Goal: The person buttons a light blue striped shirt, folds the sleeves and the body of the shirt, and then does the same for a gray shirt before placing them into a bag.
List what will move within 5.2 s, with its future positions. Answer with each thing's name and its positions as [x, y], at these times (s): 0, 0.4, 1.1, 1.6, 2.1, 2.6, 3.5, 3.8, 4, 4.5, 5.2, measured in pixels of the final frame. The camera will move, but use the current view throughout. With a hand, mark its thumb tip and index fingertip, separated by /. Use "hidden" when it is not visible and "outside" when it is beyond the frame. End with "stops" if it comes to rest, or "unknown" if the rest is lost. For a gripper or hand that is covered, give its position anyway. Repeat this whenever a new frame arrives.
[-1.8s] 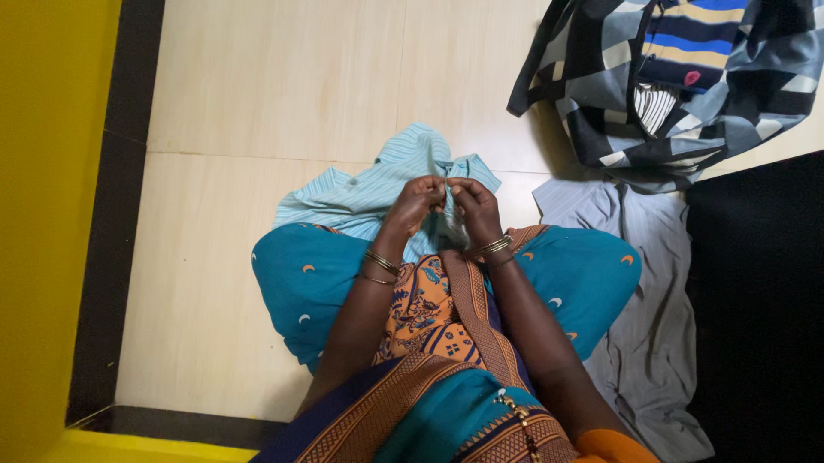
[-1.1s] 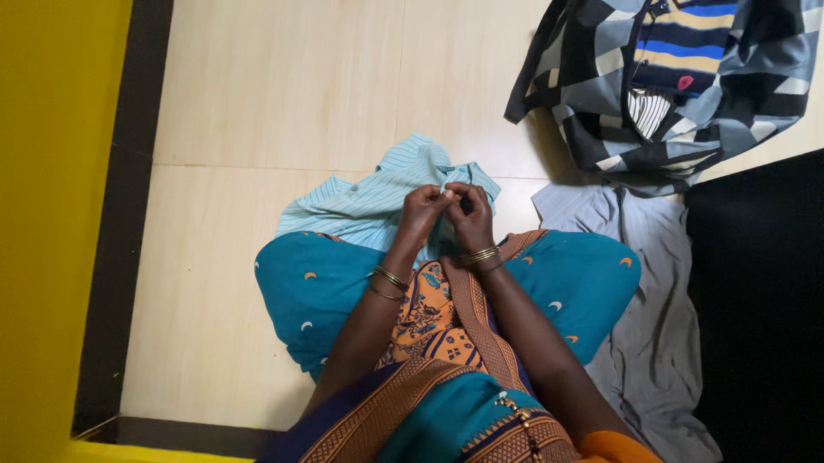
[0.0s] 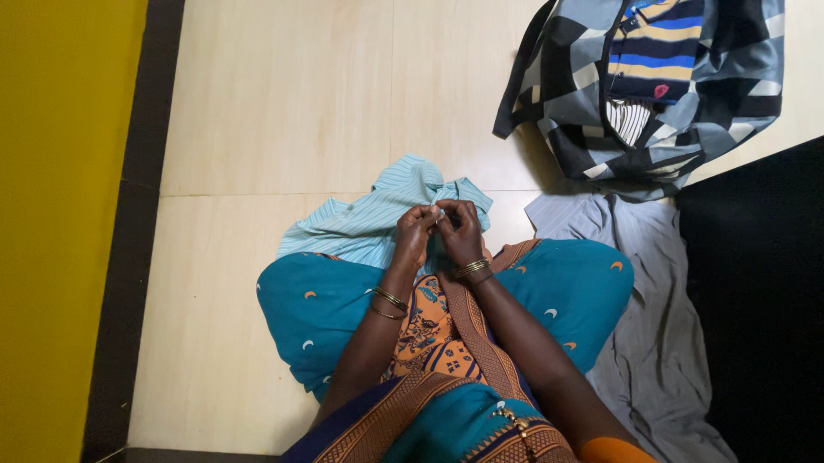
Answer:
light blue striped shirt: [388, 215] [386, 213] [406, 226] [407, 221] [410, 218] [406, 220] [406, 210] stops
left hand: [436, 208]/[437, 211] [428, 206]/[431, 207] [423, 170]/[426, 171] [406, 212]/[402, 210] [411, 207]/[412, 213] [391, 184]/[393, 187] [415, 193]/[412, 195] [448, 211]/[436, 208] [430, 200]/[424, 201] [430, 204]/[431, 198] [410, 191]/[414, 184]
right hand: [440, 217]/[442, 206] [439, 210]/[437, 201] [442, 213]/[447, 209] [438, 217]/[445, 206] [451, 209]/[456, 206] [455, 198]/[459, 208] [449, 187]/[456, 187] [454, 189]/[455, 193] [445, 200]/[445, 201] [446, 195]/[446, 196] [439, 207]/[442, 200]

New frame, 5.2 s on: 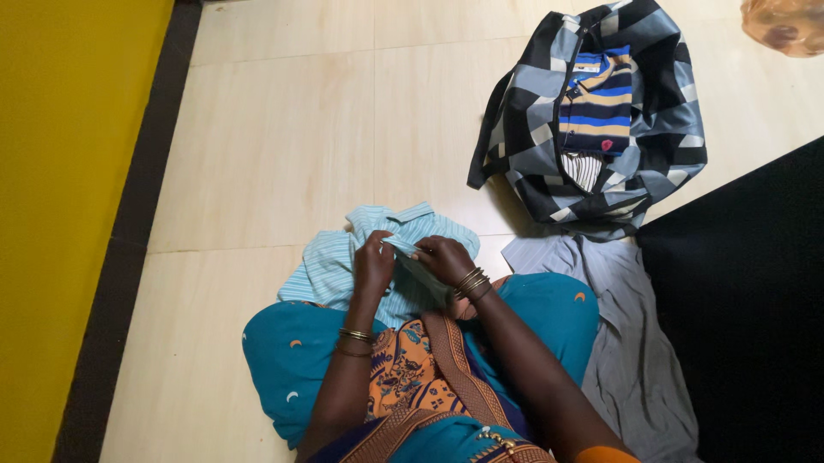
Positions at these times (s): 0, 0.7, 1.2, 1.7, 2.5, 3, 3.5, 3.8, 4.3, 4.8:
left hand: [386, 243]/[389, 236] [405, 263]/[406, 253] [395, 259]/[390, 254] [389, 260]/[386, 255] [385, 259]/[381, 256] [384, 260]/[381, 257] [386, 263]/[385, 257] [379, 265]/[380, 259] [387, 263]/[383, 256] [390, 258]/[386, 264]
right hand: [413, 257]/[416, 250] [417, 244]/[423, 254] [400, 254]/[416, 253] [396, 255]/[403, 254] [389, 261]/[394, 256] [397, 258]/[392, 255] [397, 258]/[396, 257] [393, 263]/[396, 261] [394, 262]/[396, 260] [396, 255]/[401, 251]

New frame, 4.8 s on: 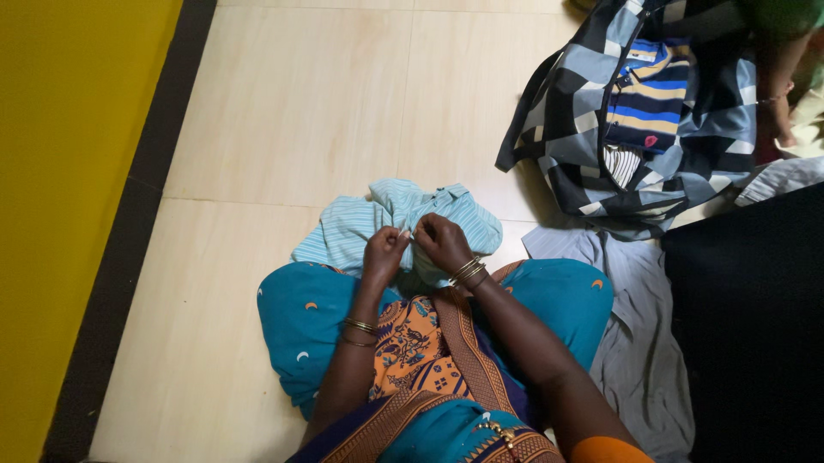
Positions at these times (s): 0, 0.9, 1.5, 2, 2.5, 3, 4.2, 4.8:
left hand: [408, 234]/[403, 240] [406, 233]/[406, 242] [406, 233]/[407, 240] [407, 233]/[408, 242] [407, 232]/[409, 239] [404, 222]/[407, 228] [398, 218]/[396, 217] [402, 267]/[381, 268]
right hand: [417, 232]/[422, 228] [415, 238]/[418, 233] [414, 237]/[418, 235] [414, 237]/[419, 233] [416, 236]/[419, 232] [411, 237]/[414, 220] [451, 212]/[447, 218] [481, 197]/[476, 199]

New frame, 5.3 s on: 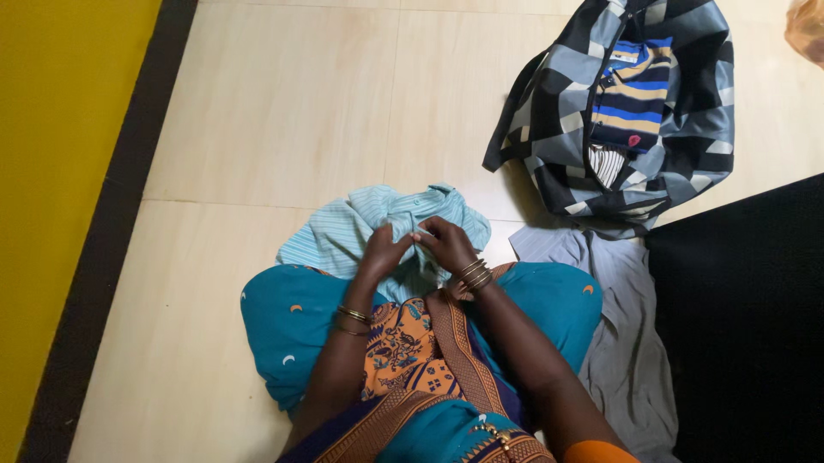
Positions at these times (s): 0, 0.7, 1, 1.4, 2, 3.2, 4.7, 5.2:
left hand: [416, 234]/[397, 238] [416, 231]/[410, 239] [421, 237]/[409, 246] [420, 234]/[403, 248] [420, 235]/[408, 245] [416, 234]/[406, 252] [411, 254]/[401, 258] [365, 214]/[350, 215]
right hand: [415, 236]/[421, 228] [436, 233]/[442, 229] [431, 234]/[439, 230] [430, 235]/[435, 231] [430, 236]/[426, 233] [425, 244]/[426, 236] [422, 258]/[434, 260] [423, 262]/[434, 264]

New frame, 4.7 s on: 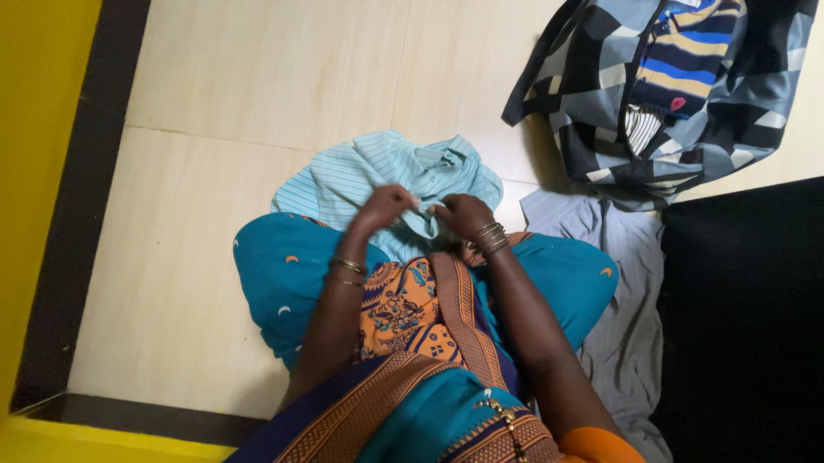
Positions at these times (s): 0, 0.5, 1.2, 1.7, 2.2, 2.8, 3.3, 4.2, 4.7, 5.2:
left hand: [418, 202]/[407, 206] [372, 154]/[355, 154] [391, 148]/[378, 138] [421, 159]/[414, 164] [416, 168]/[420, 150] [440, 165]/[435, 154] [428, 149]/[423, 138] [431, 180]/[417, 141] stops
right hand: [430, 208]/[442, 211] [431, 212]/[441, 215] [466, 162]/[457, 171] [465, 162]/[482, 141] [458, 169]/[455, 174] [445, 191]/[444, 166] [443, 189]/[439, 186] [442, 182]/[447, 185] [444, 183]/[443, 182] [442, 189]/[442, 186]

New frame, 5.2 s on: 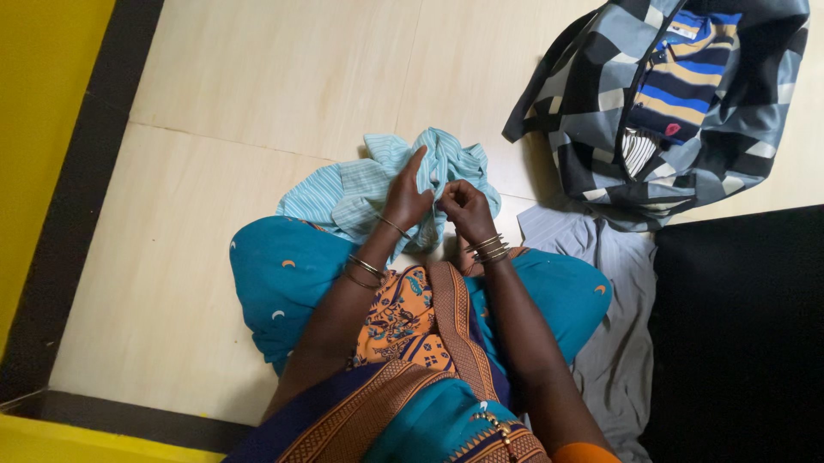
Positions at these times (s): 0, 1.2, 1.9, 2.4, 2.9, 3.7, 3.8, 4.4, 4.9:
light blue striped shirt: [389, 193] [388, 194] [392, 190] [393, 188] [410, 190] stops
left hand: [430, 191]/[421, 145] [426, 190]/[426, 159] [432, 159]/[424, 133] [405, 188]/[396, 183] [414, 162]/[411, 160] [435, 192]/[427, 185] [434, 194]/[430, 187] stops
right hand: [443, 199]/[443, 196] [437, 200]/[438, 189] [426, 210]/[442, 214] [432, 204]/[446, 211] [452, 190]/[453, 194] [444, 192]/[447, 192] stops

